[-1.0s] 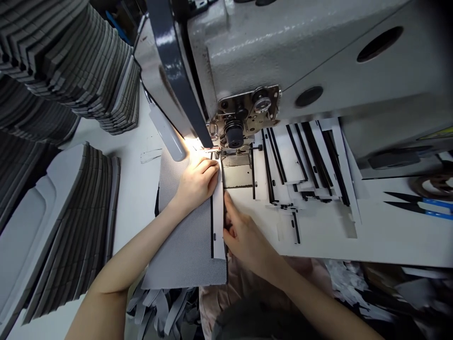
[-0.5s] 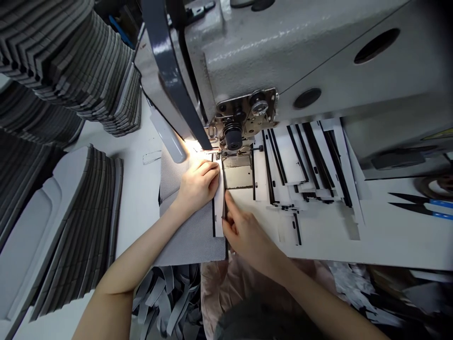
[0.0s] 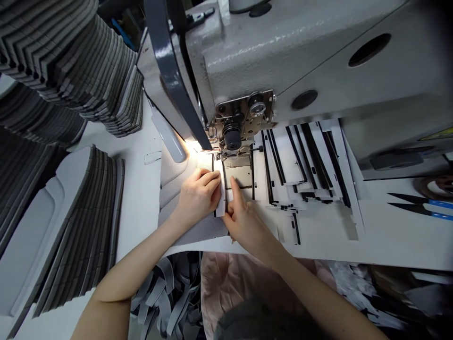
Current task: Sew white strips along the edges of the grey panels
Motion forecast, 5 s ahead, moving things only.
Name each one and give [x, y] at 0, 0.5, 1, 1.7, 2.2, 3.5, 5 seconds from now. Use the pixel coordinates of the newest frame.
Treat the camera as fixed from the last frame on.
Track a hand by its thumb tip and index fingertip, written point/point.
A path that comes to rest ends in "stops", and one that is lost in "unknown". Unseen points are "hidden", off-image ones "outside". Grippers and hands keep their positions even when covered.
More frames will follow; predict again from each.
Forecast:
grey panel with white strip: [183, 189] [180, 180] [179, 175] [177, 174] [179, 169] [174, 160] hidden
left hand: [218, 183]/[225, 179] [216, 171]/[220, 173] [219, 171]/[218, 177] [217, 179]/[221, 182] [210, 177]/[222, 176] [210, 163]/[216, 162] unknown
right hand: [227, 213]/[231, 178] [220, 205]/[230, 169] [222, 188]/[230, 155] [230, 192]/[224, 197] [235, 193]/[221, 186] [226, 185]/[217, 175] unknown

